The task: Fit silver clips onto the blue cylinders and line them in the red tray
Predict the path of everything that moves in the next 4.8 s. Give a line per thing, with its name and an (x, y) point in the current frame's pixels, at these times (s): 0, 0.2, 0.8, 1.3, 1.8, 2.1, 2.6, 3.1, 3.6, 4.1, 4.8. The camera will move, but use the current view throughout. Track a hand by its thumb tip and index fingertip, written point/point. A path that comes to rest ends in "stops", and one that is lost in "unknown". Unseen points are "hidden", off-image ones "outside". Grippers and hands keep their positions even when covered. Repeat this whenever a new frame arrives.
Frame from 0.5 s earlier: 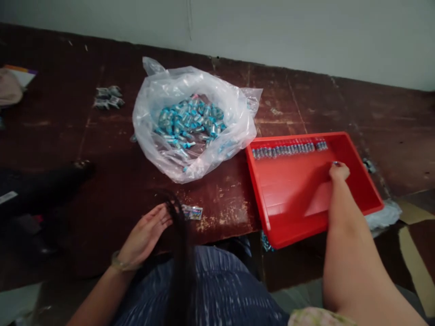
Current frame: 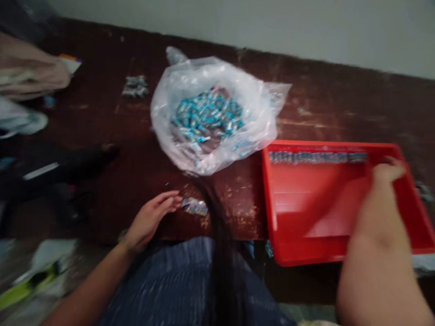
silver printed sleeve clip: hidden hidden (189, 197) (187, 198) (185, 196) (172, 206) (176, 207) (176, 200) (178, 195) (164, 196) (174, 207)
left hand: (179, 195)/(180, 193) (177, 200)/(180, 196) (188, 199)/(188, 194) (179, 210)/(182, 202) (177, 212)/(181, 206) (174, 208)/(181, 209) (177, 207)/(179, 210) (175, 201)/(175, 191) (175, 196)/(168, 184) (168, 200)/(167, 204) (176, 212)/(172, 215)

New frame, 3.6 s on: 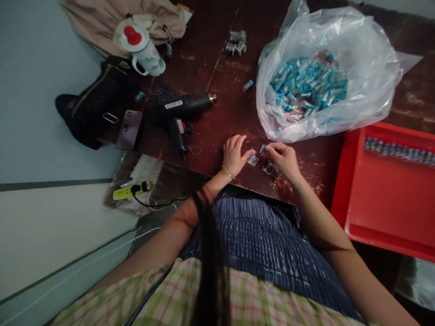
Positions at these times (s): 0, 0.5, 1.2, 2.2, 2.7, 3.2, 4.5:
small clear cylinder with blue cap: hidden hidden (275, 149) (275, 169) (283, 168) (289, 169) outside
silver printed sleeve clip: (263, 149) (255, 147) (264, 157) (273, 170) (281, 171) (287, 172) outside
left hand: (252, 152)/(249, 140) (260, 150)/(254, 154) (266, 162)/(260, 163) (282, 167)/(276, 171) (289, 164)/(280, 168) (293, 168)/(286, 169) (263, 145)/(252, 141)
right hand: (264, 147)/(264, 151) (303, 100)/(300, 105) (275, 153)/(276, 148) (273, 173)/(273, 170) (286, 172)/(285, 169) (291, 171)/(287, 170) outside

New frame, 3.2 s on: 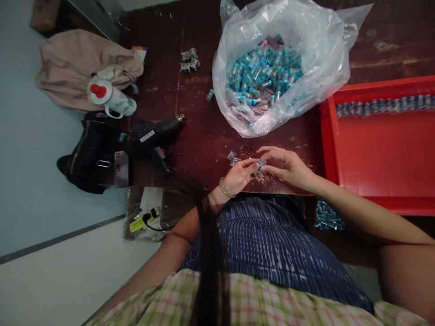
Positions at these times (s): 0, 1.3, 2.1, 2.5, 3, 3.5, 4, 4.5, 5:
small clear cylinder with blue cap: (260, 166) outside hidden hidden hidden hidden hidden hidden hidden
small clear cylinder with blue cap: hidden hidden hidden hidden hidden (254, 104) (233, 160) (241, 166) (244, 174)
silver printed sleeve clip: (259, 168) outside hidden hidden hidden hidden hidden hidden hidden
silver printed sleeve clip: hidden (235, 151) (231, 157) (232, 154) (228, 159) (230, 160) (239, 165) (242, 169) (244, 176)
left hand: (263, 163)/(260, 165) (233, 149)/(226, 147) (230, 158)/(228, 157) (231, 156)/(227, 157) (229, 160)/(228, 165) (231, 162)/(227, 165) (240, 167)/(237, 169) (243, 163)/(246, 171) (248, 164)/(247, 175)
right hand: (260, 168)/(259, 166) outside unknown

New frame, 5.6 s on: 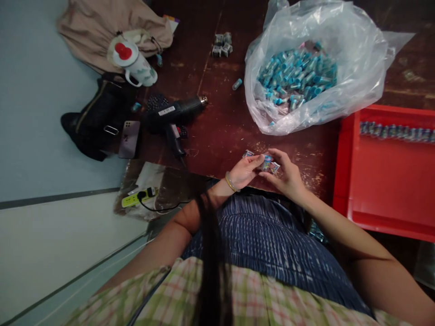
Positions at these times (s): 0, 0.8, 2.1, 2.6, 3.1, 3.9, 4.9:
small clear cylinder with blue cap: (266, 160) (270, 163) outside hidden hidden hidden hidden
silver printed sleeve clip: (265, 163) (269, 164) outside hidden hidden hidden hidden
left hand: (268, 153)/(268, 161) (273, 161)/(272, 163) (255, 148)/(248, 147) (245, 157)/(245, 158) (243, 152)/(243, 155) (245, 153)/(243, 156) (250, 149)/(245, 151)
right hand: (259, 174)/(267, 151) (272, 166)/(269, 165) outside unknown

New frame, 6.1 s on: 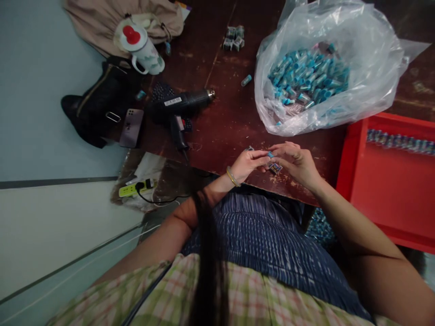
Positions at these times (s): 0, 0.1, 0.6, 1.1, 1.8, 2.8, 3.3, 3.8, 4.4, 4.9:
small clear cylinder with blue cap: (269, 156) (269, 156) (272, 155) (276, 153) (383, 137) hidden hidden hidden hidden hidden
small clear cylinder with blue cap: hidden hidden hidden hidden hidden hidden hidden (271, 118) (273, 132) (267, 147)
silver printed sleeve clip: (268, 158) (268, 158) (271, 158) (275, 156) (384, 137) hidden hidden hidden hidden hidden
silver printed sleeve clip: hidden hidden hidden hidden (251, 151) (251, 152) (246, 141) (252, 143) (262, 147) (265, 152)
left hand: (275, 158)/(274, 159) (275, 158)/(275, 158) (277, 158)/(277, 157) (278, 155)/(276, 141) (241, 148)/(244, 149) (246, 148)/(247, 151) (245, 142)/(242, 146) (252, 145)/(248, 146) (264, 151)/(256, 153) (267, 155)/(268, 155)
right hand: (268, 157)/(270, 160) (269, 157)/(270, 159) (272, 157)/(272, 156) (274, 156)/(278, 146) (364, 140)/(375, 129) (248, 147)/(252, 152) (266, 123)/(265, 124) (269, 110)/(275, 113) (275, 129)/(280, 130) (268, 146)/(271, 148)

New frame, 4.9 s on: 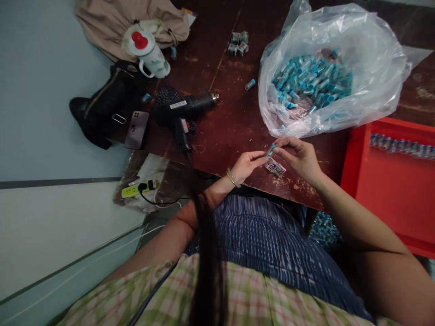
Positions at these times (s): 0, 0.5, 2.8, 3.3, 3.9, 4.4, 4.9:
small clear cylinder with blue cap: (271, 150) (273, 165) outside hidden hidden hidden hidden
silver printed sleeve clip: (268, 155) (271, 167) outside hidden hidden hidden hidden
silver printed sleeve clip: hidden hidden (272, 155) (272, 155) (272, 155) (265, 156) (259, 148)
left hand: (271, 158)/(272, 158) (278, 165)/(273, 169) (261, 153)/(252, 152) (265, 152)/(257, 156) (273, 159)/(265, 155) (255, 153)/(259, 153) (257, 148)/(258, 141)
right hand: (272, 150)/(275, 152) (272, 166)/(273, 167) outside outside (323, 188)/(320, 178) (269, 151)/(271, 156) (261, 144)/(264, 148)

